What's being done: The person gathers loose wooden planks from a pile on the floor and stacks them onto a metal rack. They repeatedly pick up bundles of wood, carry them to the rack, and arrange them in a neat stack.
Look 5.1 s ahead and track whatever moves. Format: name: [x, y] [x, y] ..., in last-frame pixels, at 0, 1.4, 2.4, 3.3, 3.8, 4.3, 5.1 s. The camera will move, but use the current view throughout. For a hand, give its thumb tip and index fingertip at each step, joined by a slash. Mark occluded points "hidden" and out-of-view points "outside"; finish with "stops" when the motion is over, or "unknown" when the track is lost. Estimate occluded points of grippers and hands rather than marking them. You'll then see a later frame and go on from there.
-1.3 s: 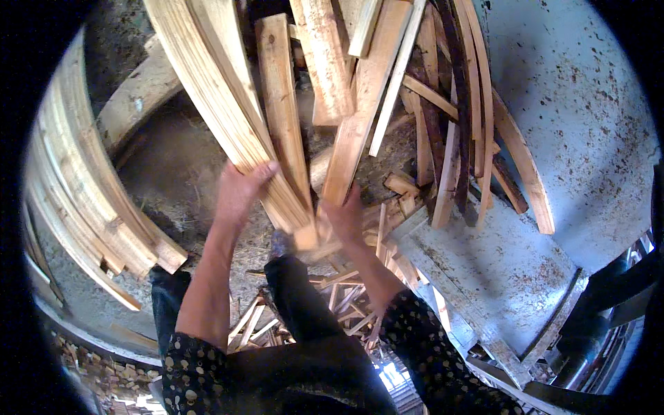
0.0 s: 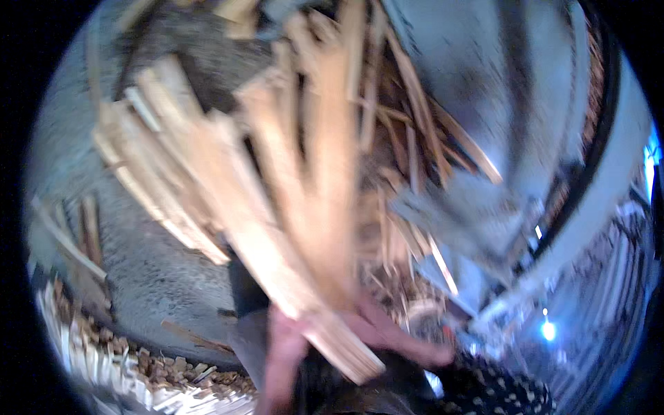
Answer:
bundle of pale planks: [249, 228] [221, 166] [221, 166] [221, 166] [221, 166] hidden hidden
thick pale plank: hidden [424, 130] [264, 189] [285, 191] [274, 191] [278, 219] [268, 247]
thin wood offcut: hidden hidden [411, 112] [386, 298] hidden hidden hidden
narrow reddish wood strip: hidden [357, 94] [357, 94] [357, 94] [357, 94] [339, 186] [363, 301]
left hand: [316, 314]/[294, 288] [333, 227]/[325, 214] [303, 222]/[290, 207] [313, 220]/[306, 210] [307, 223]/[296, 209] [290, 219]/[275, 211] [282, 255]/[271, 239]
right hand: [334, 316]/[332, 282] [421, 175]/[422, 173] [400, 134]/[416, 116] [406, 324]/[411, 313] [329, 138]/[352, 120] [335, 136]/[341, 124] [368, 320]/[372, 316]

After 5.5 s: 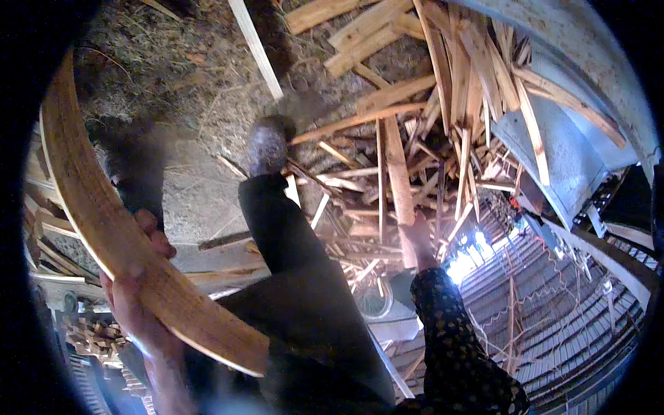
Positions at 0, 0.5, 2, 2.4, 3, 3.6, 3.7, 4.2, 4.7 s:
thick pale plank: [114, 239] [110, 246] [33, 179] hidden hidden hidden hidden hidden hidden
narrow reddish wood strip: [399, 187] [378, 184] hidden hidden hidden hidden hidden hidden hidden
narrow pale plank: [254, 41] [254, 41] outside hidden hidden hidden hidden hidden hidden
left hand: [130, 266]/[128, 217] [128, 264]/[130, 224] [89, 267]/[72, 224] unknown
right hand: [396, 224]/[410, 213] [365, 220]/[380, 212] [271, 63]/[290, 41] [92, 231]/[84, 121] unknown

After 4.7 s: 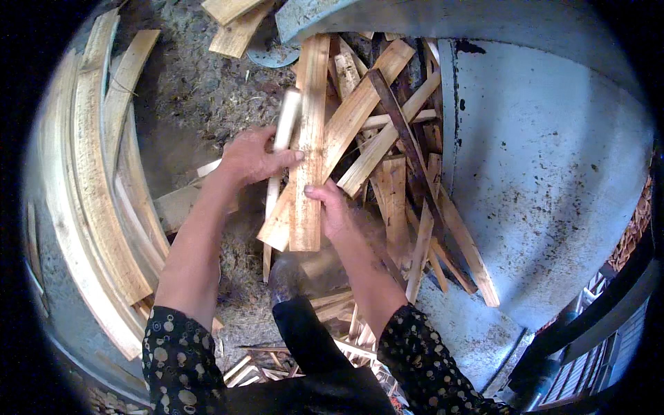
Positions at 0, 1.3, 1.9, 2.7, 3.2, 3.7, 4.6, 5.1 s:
pair of broad planks: [309, 140] [282, 286] [135, 210] [200, 191] stops
tapered pointed wood piece: [278, 166] [230, 399] hidden [339, 390] hidden hidden hidden hidden
thin wooden sticks: hidden hidden hidden [427, 291] [399, 257] [393, 362] hidden hidden
smooth pale plank: hidden hidden hidden [465, 287] [465, 287] [465, 287] [352, 331] [352, 330]
right hand: [308, 185]/[304, 167] [298, 345]/[267, 334] [123, 323]/[131, 280] outside/[347, 399] [392, 299]/[409, 284] [363, 390]/[368, 377] [340, 350]/[343, 325] [470, 267]/[476, 262]

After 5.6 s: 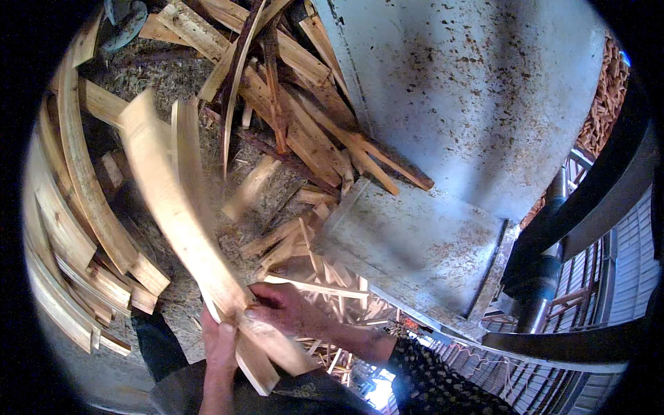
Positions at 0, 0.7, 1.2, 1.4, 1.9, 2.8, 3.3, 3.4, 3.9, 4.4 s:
smooth pale plank: [202, 254] [217, 238] [197, 262] [186, 265] [190, 255] [185, 261] [177, 257] [175, 260] [58, 306] hidden
long tan plank: [192, 239] [203, 143] [193, 145] [191, 139] [192, 138] [179, 138] [150, 111] [157, 122] [98, 228] hidden
dark brown wood strips: [394, 161] [353, 182] [318, 217] [325, 295] hidden hidden hidden hidden hidden hidden
reddish-tan plank: hidden hidden [457, 134] [457, 134] [457, 134] [142, 225] [172, 157] [163, 159] [88, 251] hidden
left hand: [234, 306]/[226, 296] [221, 313]/[216, 299] [214, 310]/[211, 295] [214, 310]/[210, 293] [220, 305]/[215, 289] [233, 304]/[205, 275] [221, 297]/[203, 274] [224, 301]/[197, 274] [193, 405]/[139, 364] [69, 251]/[33, 225]
right hand: [260, 305]/[256, 293] [343, 174]/[355, 162] [312, 229]/[313, 217] [327, 318]/[328, 298] [306, 169]/[318, 144] [208, 242]/[203, 219] [223, 175]/[222, 173] [217, 198]/[211, 198] [174, 373]/[156, 334] [139, 240]/[136, 209]

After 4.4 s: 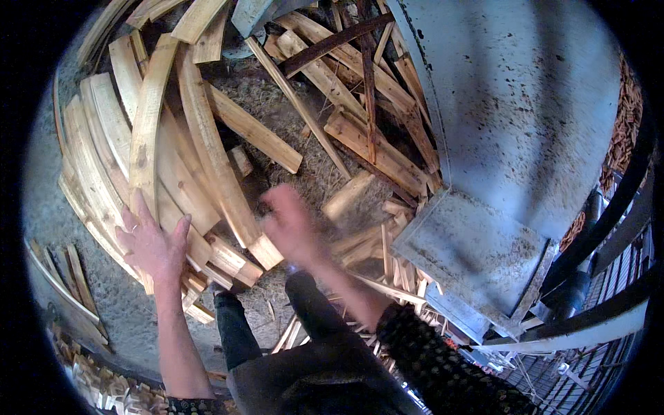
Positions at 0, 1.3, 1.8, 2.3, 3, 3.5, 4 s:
smooth pale plank: [145, 156] [154, 140] stops
wide rough planks: [376, 150] [355, 147] [339, 187] [363, 321] [205, 301] [104, 192] [117, 180]
thin bark-edged strip: [299, 107] [299, 107] [299, 107] [299, 107] [299, 107] [299, 107] [248, 137]
left hand: [176, 222]/[134, 192] [164, 222]/[135, 189] [182, 213]/[143, 186] [364, 340]/[326, 297] [312, 386]/[248, 349] [132, 242]/[98, 221] [133, 222]/[107, 205]
right hand: [266, 221]/[269, 196] [356, 165]/[365, 133] [351, 211]/[346, 182] [373, 306]/[362, 293] [267, 362]/[267, 294] [258, 216]/[259, 197] [306, 173]/[313, 138]

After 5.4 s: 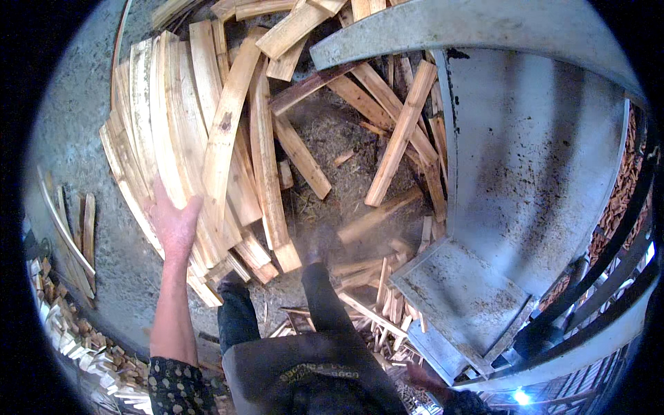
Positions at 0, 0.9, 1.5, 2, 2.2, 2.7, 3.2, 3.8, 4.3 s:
dark bark slat: [311, 86] [392, 348] hidden hidden hidden hidden hidden hidden hidden
straight tan plank: [402, 133] [402, 133] [385, 160] [234, 179] [205, 167] stops
thick tan plank: [396, 109] [396, 109] [396, 109] [396, 109] [396, 109] [365, 138] [250, 165] [268, 152] [268, 152]
short flat plank: hidden hidden hidden [425, 157] [425, 157] [425, 157] [425, 157] [423, 145] [400, 158]
left hand: [193, 203]/[158, 177] [185, 201]/[150, 178] [174, 203]/[143, 181] [174, 186]/[147, 173] [181, 190]/[141, 175] [178, 190]/[141, 173] [178, 185]/[142, 170] [154, 193]/[131, 178] [153, 197]/[128, 182]
right hand: [369, 326]/[375, 312] [388, 341]/[394, 325] [372, 194]/[379, 187] [258, 261]/[265, 214] [270, 232]/[265, 199] [367, 187]/[377, 175] [275, 258]/[281, 222] [412, 160]/[431, 146] [400, 188]/[407, 174]

